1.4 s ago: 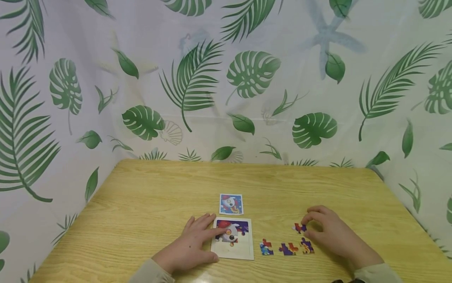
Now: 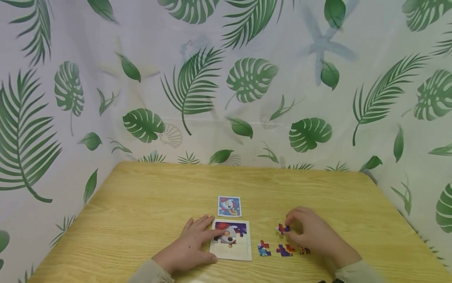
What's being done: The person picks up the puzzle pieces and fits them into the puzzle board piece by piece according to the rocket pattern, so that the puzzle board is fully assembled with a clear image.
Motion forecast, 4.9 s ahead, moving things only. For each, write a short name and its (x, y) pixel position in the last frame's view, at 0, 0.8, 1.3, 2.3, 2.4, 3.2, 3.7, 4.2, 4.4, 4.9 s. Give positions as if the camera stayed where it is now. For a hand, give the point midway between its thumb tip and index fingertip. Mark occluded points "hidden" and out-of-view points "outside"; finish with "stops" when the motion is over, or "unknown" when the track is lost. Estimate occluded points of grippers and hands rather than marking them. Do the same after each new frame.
red and purple puzzle piece: (283, 230) (241, 236) stops
left hand: (230, 235) (230, 235) (230, 235) (240, 239) (240, 239) (231, 236) (229, 234) unknown
right hand: (288, 223) (250, 231) (250, 231) (251, 233) (251, 232) (252, 231) (268, 235) (269, 240) stops

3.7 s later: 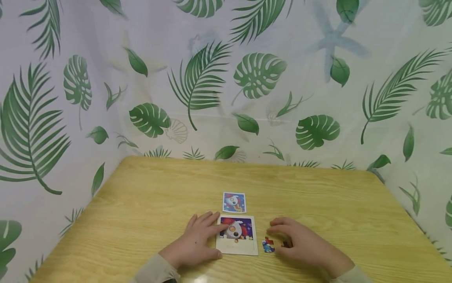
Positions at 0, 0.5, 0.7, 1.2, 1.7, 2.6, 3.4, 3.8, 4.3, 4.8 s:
blue and red puzzle piece: (268, 245) (268, 246) (268, 246) (268, 245) (269, 245) (239, 242) (225, 243) stops
right hand: (273, 232) (274, 237) (274, 238) (274, 238) (274, 238) (249, 234) (236, 235) stops

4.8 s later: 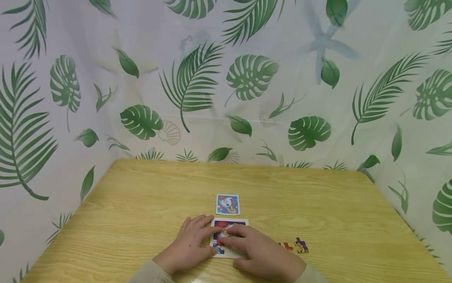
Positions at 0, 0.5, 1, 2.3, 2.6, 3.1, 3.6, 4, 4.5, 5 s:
purple and orange puzzle piece: (287, 246) (287, 246) hidden (283, 247) (283, 247) (282, 247) (283, 245) (277, 244) (247, 247) (231, 248)
right hand: (231, 241) (230, 241) (239, 234) (287, 238) (287, 240) (287, 239) (287, 238) (281, 237) (255, 239) (242, 238)

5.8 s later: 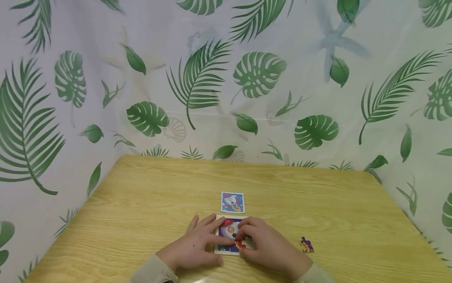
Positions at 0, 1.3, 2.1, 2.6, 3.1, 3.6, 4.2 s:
right hand: (245, 237) (247, 243) (248, 246) (248, 245) (272, 225) (303, 230) (306, 235)

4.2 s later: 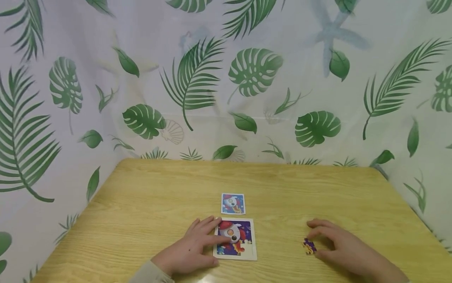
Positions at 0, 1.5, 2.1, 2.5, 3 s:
yellow and purple puzzle piece: (309, 246) (293, 242) (255, 247) (244, 249) (247, 250)
right hand: (308, 236) (295, 236) (263, 240) (255, 242) (256, 241)

